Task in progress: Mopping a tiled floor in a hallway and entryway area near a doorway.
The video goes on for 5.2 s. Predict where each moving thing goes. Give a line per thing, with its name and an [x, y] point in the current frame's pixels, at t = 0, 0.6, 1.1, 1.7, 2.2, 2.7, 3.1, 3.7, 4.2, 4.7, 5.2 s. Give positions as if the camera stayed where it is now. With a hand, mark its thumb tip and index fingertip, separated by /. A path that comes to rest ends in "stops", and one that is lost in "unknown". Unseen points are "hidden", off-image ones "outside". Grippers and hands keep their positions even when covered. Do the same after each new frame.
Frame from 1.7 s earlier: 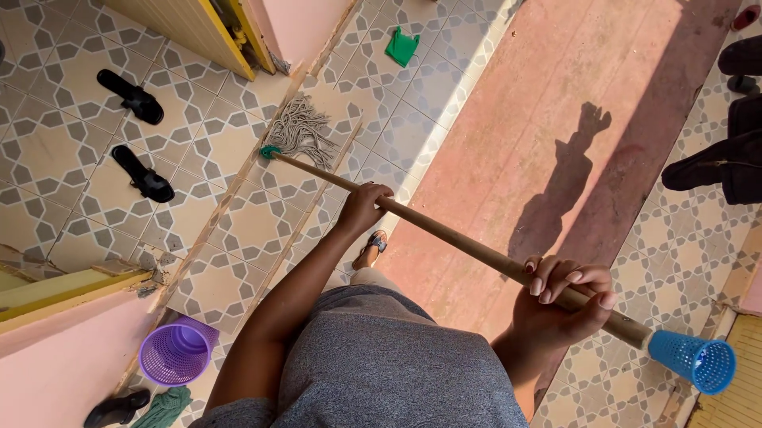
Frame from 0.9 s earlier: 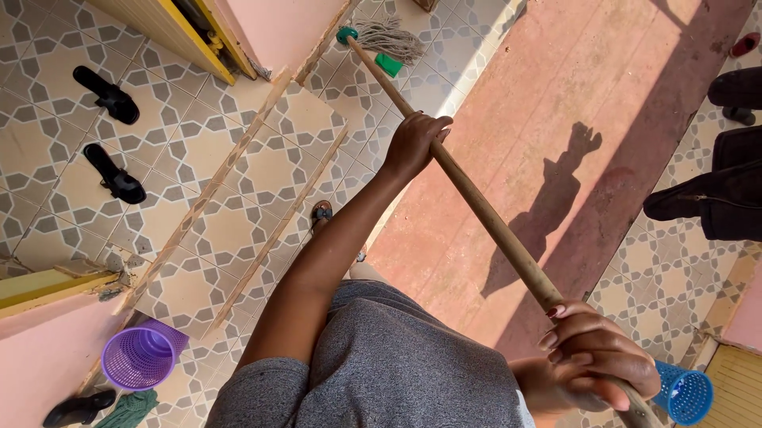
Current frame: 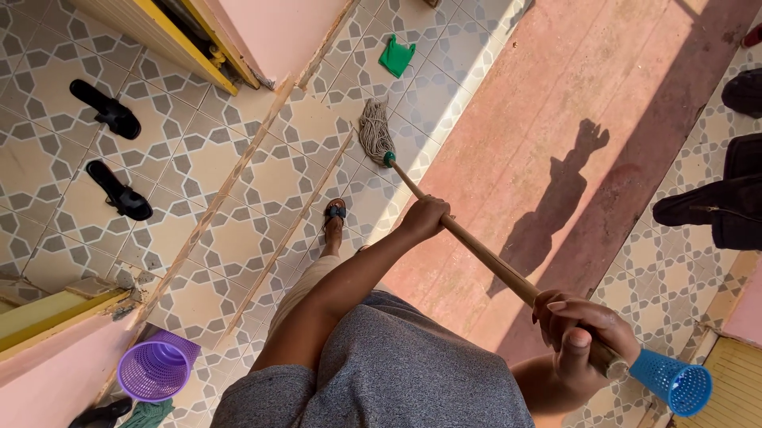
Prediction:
string mop with wooden handle: [452, 227] [405, 158] [386, 145] [454, 90] [510, 77] [494, 45] [526, 15] [572, 76] [521, 51] [530, 30] [552, 57]
small green bag: [396, 57] [396, 57] [396, 57] [396, 57] [396, 57] [396, 57] [396, 57] [478, 31] [410, 164] stops
left hand: [450, 216]/[441, 216] [406, 153]/[396, 150] [395, 143]/[390, 144] [443, 101]/[435, 97] [476, 101]/[462, 108] [463, 55]/[455, 43] [518, 49]/[506, 36] [547, 115]/[542, 110] [508, 77]/[488, 86] [517, 51]/[513, 46] [535, 86]/[517, 90]
right hand: [586, 333]/[566, 308] [531, 236]/[512, 233] [435, 201]/[431, 195] [552, 89]/[538, 99] outside/[719, 51] [655, 41]/[621, 58] [594, 30]/[582, 43] outside/[746, 54] [734, 33]/[692, 30] [604, 47]/[594, 60] [659, 28]/[637, 40]

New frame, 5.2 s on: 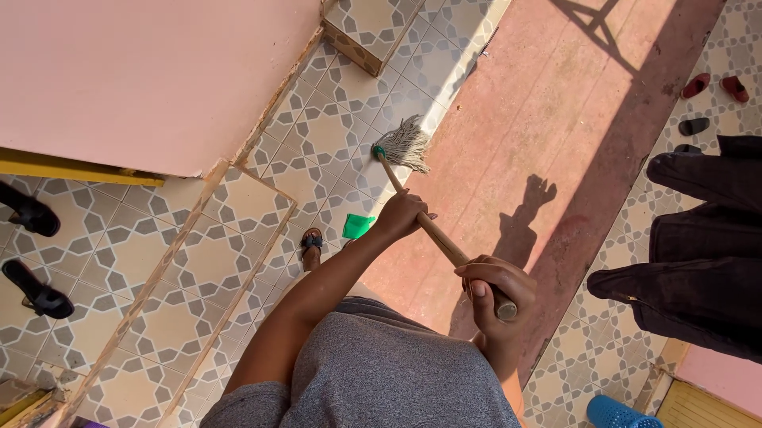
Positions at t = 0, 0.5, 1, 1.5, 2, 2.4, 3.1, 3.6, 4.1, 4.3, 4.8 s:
string mop with wooden handle: [426, 222] [393, 202] [403, 160] [406, 47] outside [400, 9] outside [420, 16] outside outside outside
small green bag: [357, 226] [357, 226] [357, 226] [357, 226] [357, 226] [357, 226] [357, 226] [357, 226] [471, 148] [437, 148] [440, 170]
left hand: [434, 216]/[419, 217] [387, 190]/[375, 197] [382, 168]/[381, 168] [393, 96]/[386, 99] [381, 41]/[373, 45] [379, 43]/[378, 56] [397, 12]/[399, 25] [394, 54]/[392, 61] [401, 6]/[398, 11] outside outside
right hand: [473, 274]/[463, 271] [486, 231]/[468, 233] [520, 150]/[502, 163] outside outside outside outside outside outside outside outside

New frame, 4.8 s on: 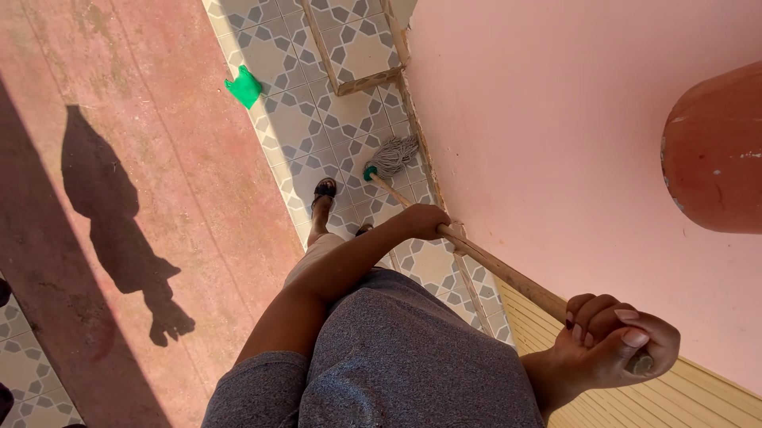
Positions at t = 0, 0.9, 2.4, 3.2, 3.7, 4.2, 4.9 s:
string mop with wooden handle: [456, 239] [402, 148] [373, 170] [442, 246] [405, 199] [445, 217] [444, 240]
small green bag: [245, 88] [245, 88] [168, 116] [215, 188] stops
left hand: [443, 235]/[440, 230] [400, 147]/[397, 142] [382, 161]/[366, 167] [432, 248]/[424, 244] [399, 189]/[386, 191] [439, 199]/[425, 203] [426, 234]/[422, 228]
right hand: [641, 331]/[614, 317] [593, 276]/[575, 267] [657, 332]/[623, 320] [634, 346]/[609, 329] [557, 268]/[550, 256] [627, 362]/[616, 349] [607, 345]/[593, 322]

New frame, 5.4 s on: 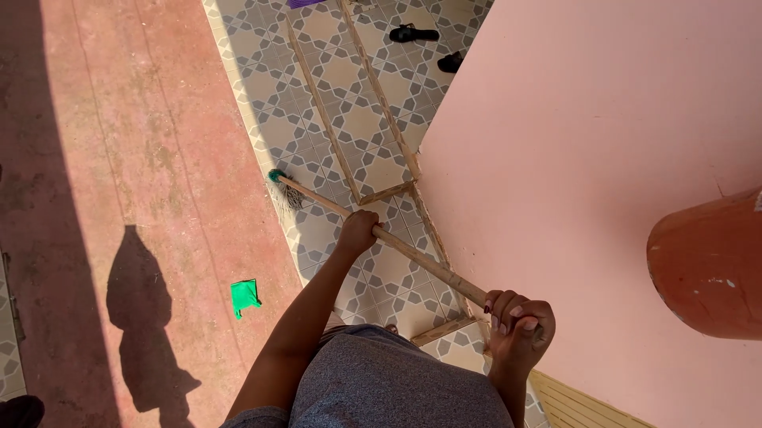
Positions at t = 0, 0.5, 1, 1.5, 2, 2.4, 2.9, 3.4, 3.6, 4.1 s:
string mop with wooden handle: [386, 237] [353, 201] [370, 237] [379, 235] [424, 286] [495, 328] [470, 353] [428, 323] [443, 339] outside
left hand: [383, 226]/[374, 228] [363, 210]/[360, 198] [382, 245]/[371, 249] [382, 229]/[365, 234] [419, 284]/[409, 280] [487, 325]/[476, 319] [449, 350]/[441, 345] [424, 306]/[412, 307] [441, 321]/[431, 318] [503, 401]/[492, 390]
right hand: [531, 323]/[513, 316] [397, 244]/[391, 248] [479, 242]/[467, 252] [555, 344]/[532, 333] [546, 364]/[528, 359] outside outside outside outside outside

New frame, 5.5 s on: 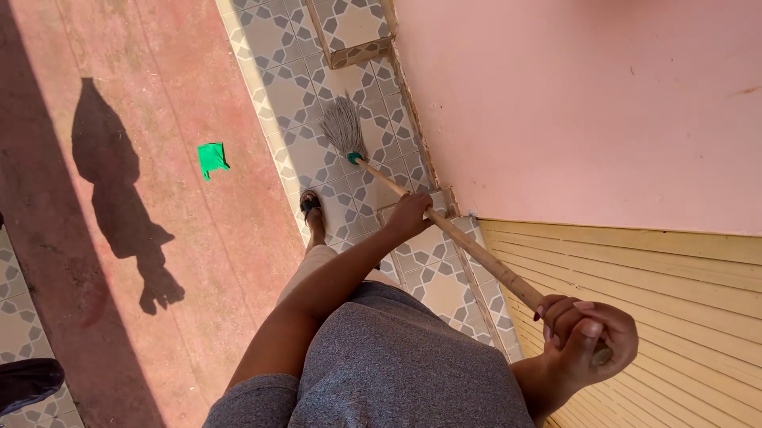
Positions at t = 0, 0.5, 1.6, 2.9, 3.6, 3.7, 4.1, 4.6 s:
string mop with wooden handle: [438, 220] [361, 129] outside outside outside outside outside outside
left hand: [433, 221]/[428, 210] [377, 152]/[370, 150] [343, 13]/[339, 10] outside outside outside outside outside
right hand: [613, 330]/[596, 314] [440, 139]/[433, 135] outside outside outside outside outside outside

